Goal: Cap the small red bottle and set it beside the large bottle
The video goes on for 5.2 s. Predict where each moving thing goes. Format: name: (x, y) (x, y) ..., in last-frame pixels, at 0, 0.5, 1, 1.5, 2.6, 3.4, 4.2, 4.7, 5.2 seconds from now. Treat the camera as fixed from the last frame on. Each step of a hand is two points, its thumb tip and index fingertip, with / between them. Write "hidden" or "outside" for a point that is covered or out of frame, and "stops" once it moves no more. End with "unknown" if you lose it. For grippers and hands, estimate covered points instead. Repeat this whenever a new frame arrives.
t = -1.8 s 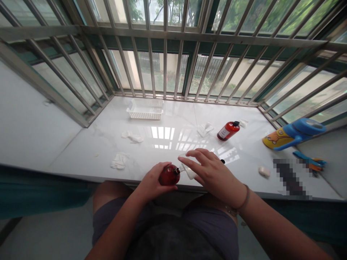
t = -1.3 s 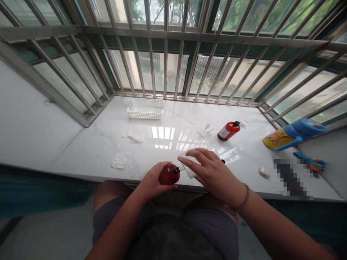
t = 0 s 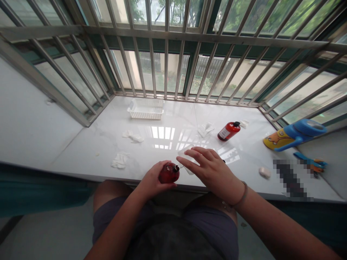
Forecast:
clear square bottle: (189, 170) (189, 169) (188, 169) (186, 167) (182, 167) (180, 166) (179, 168) (178, 168) (176, 169)
right hand: (195, 165)/(178, 159) (191, 166)/(177, 160) (191, 166)/(177, 161) (191, 167)/(179, 157) (187, 168)/(176, 159) (186, 164)/(175, 159) (185, 163)/(173, 160) stops

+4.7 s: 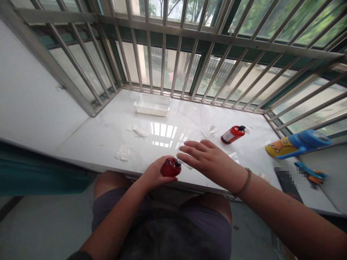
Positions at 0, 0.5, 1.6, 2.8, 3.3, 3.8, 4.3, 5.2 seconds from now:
small red bottle: (171, 168) (170, 168) (166, 153) (167, 151) stops
clear square bottle: (188, 162) (186, 163) (196, 161) (199, 162) stops
black bottle cap: (225, 163) (225, 163) (225, 163) (206, 159) (200, 152) (171, 145) stops
left hand: (177, 180)/(174, 158) (176, 180)/(173, 158) (173, 160)/(165, 145) (191, 180)/(200, 167) (185, 174)/(190, 168) (169, 155)/(163, 140) (168, 155)/(162, 139) (169, 155)/(161, 137)
right hand: (189, 160)/(179, 157) (189, 160)/(177, 157) (195, 168)/(200, 153) (206, 163)/(202, 158) (198, 156)/(194, 149) (170, 149)/(166, 145) (168, 152)/(164, 138) (169, 154)/(172, 143)

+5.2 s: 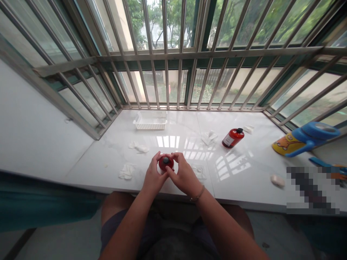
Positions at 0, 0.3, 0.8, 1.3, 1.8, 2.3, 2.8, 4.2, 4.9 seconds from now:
small red bottle: (165, 164) (165, 164) (180, 148) (223, 146) (221, 147) (235, 150) (239, 150) stops
black bottle cap: (166, 160) (166, 160) (188, 141) (229, 139) (228, 140) (244, 142) stops
white pump top: (142, 149) (142, 149) (142, 149) (143, 149) (140, 143) (179, 150) (199, 163) (200, 168) (201, 166)
left hand: (170, 169)/(160, 152) (169, 169)/(159, 153) (154, 159)/(148, 148) (140, 151)/(143, 148) (142, 144)/(141, 142) (180, 154)/(179, 149) (200, 168)/(200, 163) (200, 179)/(196, 159) (200, 179)/(196, 159)
right hand: (169, 168)/(170, 157) (167, 164)/(170, 158) (186, 144)/(196, 139) (225, 139)/(236, 137) (225, 141)/(235, 140) (242, 144)/(248, 143) (246, 153)/(251, 148) (201, 174)/(212, 160) (201, 171)/(208, 161)

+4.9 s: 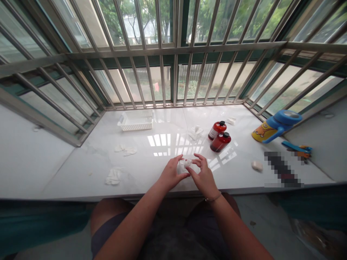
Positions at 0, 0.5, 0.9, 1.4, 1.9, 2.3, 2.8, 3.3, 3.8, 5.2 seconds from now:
clear square bottle: (184, 168) (185, 169) (185, 169) (185, 169) (185, 169) (184, 169) (199, 153) (200, 147) stops
white pump top: (188, 162) (187, 164) (188, 164) (187, 165) (188, 165) (187, 163) (202, 146) (201, 142) stops
crumpled white tissue: (113, 176) (113, 176) (113, 176) (113, 176) (113, 176) (113, 176) (113, 176) (113, 176) (115, 175) (209, 173)
left hand: (189, 175)/(183, 156) (188, 175)/(183, 156) (189, 176)/(183, 155) (187, 175)/(183, 155) (187, 174)/(183, 155) (188, 174)/(183, 155) (164, 170)/(162, 158) (158, 177)/(159, 171) (122, 178)/(120, 179) (122, 175)/(121, 182)
right hand: (188, 167)/(195, 156) (185, 174)/(196, 157) (186, 174)/(197, 159) (188, 174)/(198, 163) (189, 171)/(198, 161) (187, 166)/(195, 161) (198, 146)/(208, 140) (179, 170)/(182, 154) (180, 197)/(175, 181) (209, 181)/(206, 172)

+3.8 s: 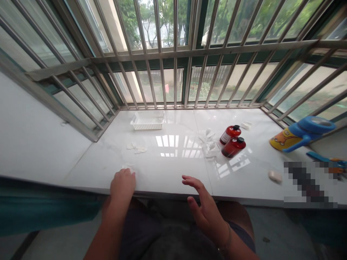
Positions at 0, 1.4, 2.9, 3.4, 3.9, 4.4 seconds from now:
crumpled white tissue: (127, 170) (221, 178) (152, 169) (150, 161) (187, 132) (149, 155)
left hand: (133, 173)/(131, 175) (133, 171)/(132, 177) (134, 172)/(133, 182) stops
right hand: (190, 198)/(186, 182) (219, 186)/(216, 176) (153, 180)/(152, 169) (149, 175)/(149, 164) (173, 139)/(176, 132) (153, 163)/(148, 159)

